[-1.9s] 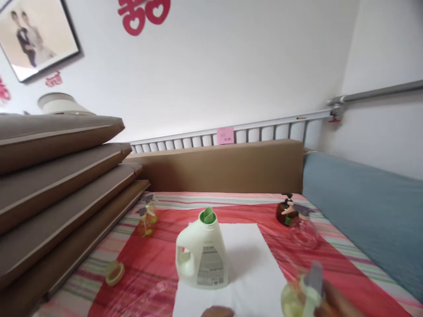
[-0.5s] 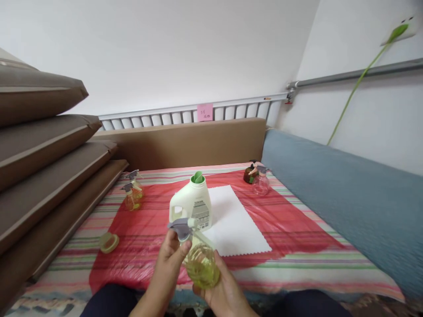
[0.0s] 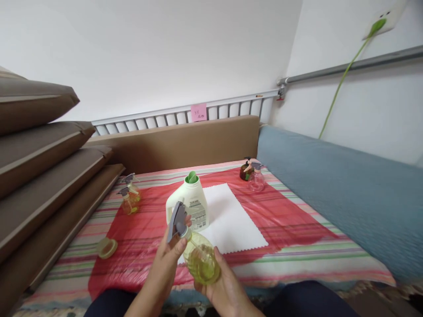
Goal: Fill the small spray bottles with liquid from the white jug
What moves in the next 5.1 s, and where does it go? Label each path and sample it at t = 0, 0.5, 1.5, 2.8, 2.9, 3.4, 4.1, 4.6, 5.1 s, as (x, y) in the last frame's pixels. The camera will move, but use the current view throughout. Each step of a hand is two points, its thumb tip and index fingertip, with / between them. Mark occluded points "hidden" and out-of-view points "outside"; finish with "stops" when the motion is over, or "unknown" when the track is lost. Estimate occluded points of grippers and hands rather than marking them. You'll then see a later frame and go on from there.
yellow spray bottle body: (200, 258) (203, 258) (205, 258) (251, 241) (259, 230) (278, 184) (274, 175) (265, 169) (243, 171)
grey and pale yellow spray head: (178, 221) (177, 227) (158, 228) (167, 196) (167, 194) (194, 181) stops
white jug with green spout: (189, 203) (189, 203) (189, 203) (189, 203) (197, 204) (217, 201) stops
left hand: (187, 238)/(186, 222) (192, 239)/(191, 227) (172, 234)/(167, 221) unknown
right hand: (213, 246)/(198, 247) (215, 246)/(200, 248) (217, 246)/(201, 249) (261, 236)/(248, 236) (272, 224)/(259, 223) (296, 179)/(288, 179) (278, 171)/(285, 163) (266, 173)/(267, 154) (250, 180)/(237, 172)

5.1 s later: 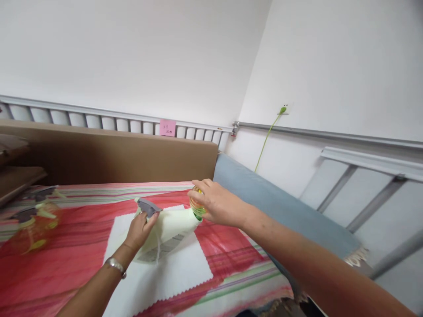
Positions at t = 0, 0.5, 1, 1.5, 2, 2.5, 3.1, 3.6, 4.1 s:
yellow spray bottle body: (198, 201) (193, 201) (200, 227) (178, 257) (147, 301) (127, 294) (127, 294) (126, 306) (123, 312)
grey and pale yellow spray head: (148, 207) (142, 210) (96, 223) (56, 242) (10, 266) (62, 276) (59, 275) (65, 273) (60, 271)
white jug with green spout: (170, 231) (166, 232) (135, 238) (138, 231) stops
left hand: (157, 213)/(156, 221) (152, 216)/(155, 218) (109, 221)/(122, 222) (71, 234)/(89, 231) (35, 255)/(68, 244) (80, 269)/(109, 257) (84, 265)/(102, 268) (88, 266)/(101, 276) (86, 265)/(98, 274)
right hand: (204, 210)/(192, 201) (198, 208)/(187, 188) (212, 212)/(210, 206) unknown

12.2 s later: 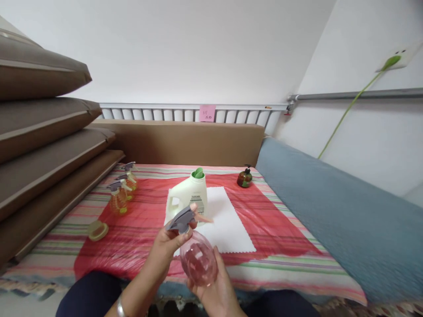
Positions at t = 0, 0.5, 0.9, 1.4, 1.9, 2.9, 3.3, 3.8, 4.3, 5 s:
pink spray bottle body: (198, 259) (197, 258) (197, 258) (199, 258) (200, 260) (242, 205) (256, 183) (265, 186) (264, 182) (261, 172)
grey and peach spray head: (183, 220) (178, 219) (170, 217) (154, 216) (156, 221) (170, 183) (186, 179) (195, 179) stops
white jug with green spout: (189, 197) (189, 197) (189, 197) (189, 197) (189, 197) (190, 203) (203, 200) (210, 200) stops
left hand: (191, 232)/(192, 223) (188, 231)/(185, 218) (184, 228)/(182, 221) (167, 220)/(161, 208) (162, 218)/(166, 217) (168, 182)/(177, 182) (186, 178)/(192, 177) (195, 178)/(198, 176) stops
right hand: (211, 246)/(198, 245) (211, 245)/(197, 245) (210, 246)/(196, 246) (213, 246)/(197, 245) (214, 245)/(199, 247) (255, 199)/(244, 200) (270, 174)/(261, 174) (280, 177)/(274, 176) (276, 171)/(273, 169) (264, 162)/(266, 155)

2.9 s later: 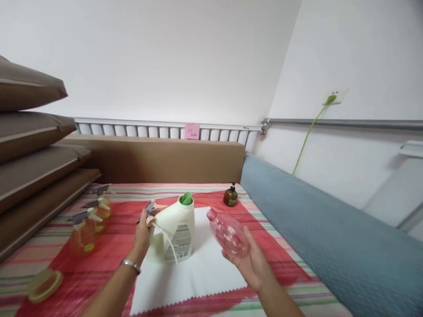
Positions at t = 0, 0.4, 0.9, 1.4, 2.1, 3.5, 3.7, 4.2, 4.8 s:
pink spray bottle body: (228, 233) (241, 206) (249, 209) (248, 205) (245, 195) (211, 189) (210, 243) (193, 281) (177, 285)
grey and peach spray head: (149, 210) (168, 205) (178, 203) (179, 203) (178, 204) hidden (137, 215) (95, 229) (134, 247)
white jug with green spout: (172, 232) (187, 228) (195, 228) (196, 228) (195, 228) hidden (175, 226) stops
left hand: (147, 209)/(157, 208) (168, 204)/(175, 201) (177, 203)/(182, 199) stops
right hand: (240, 227)/(230, 227) (253, 197)/(244, 197) (263, 200)/(257, 198) (258, 194)/(255, 190) (246, 186)/(247, 176) (221, 184)/(220, 179) (223, 233)/(217, 232) (211, 269)/(206, 264) (199, 274)/(197, 261)

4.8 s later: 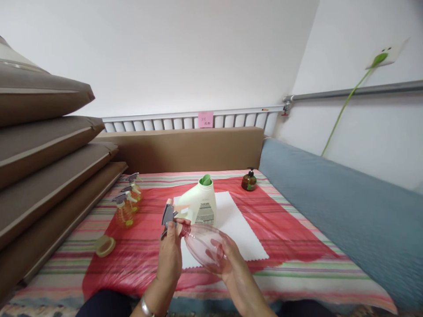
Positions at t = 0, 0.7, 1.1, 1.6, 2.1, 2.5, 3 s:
pink spray bottle body: (206, 247) (203, 252) (201, 258) (200, 256) (202, 255) (205, 252) (205, 254)
grey and peach spray head: (169, 217) (166, 214) (166, 214) (166, 216) (163, 218) (161, 214) (164, 211)
left hand: (171, 221)/(183, 222) (169, 221)/(179, 221) (169, 218)/(178, 223) (171, 220)/(180, 222) (169, 222)/(176, 224) (167, 221)/(168, 218) (168, 218)/(172, 217)
right hand: (225, 238)/(221, 232) (220, 246)/(216, 235) (223, 245)/(203, 256) (226, 246)/(207, 251) (223, 254)/(215, 239) (214, 276)/(226, 234) (211, 277)/(223, 238)

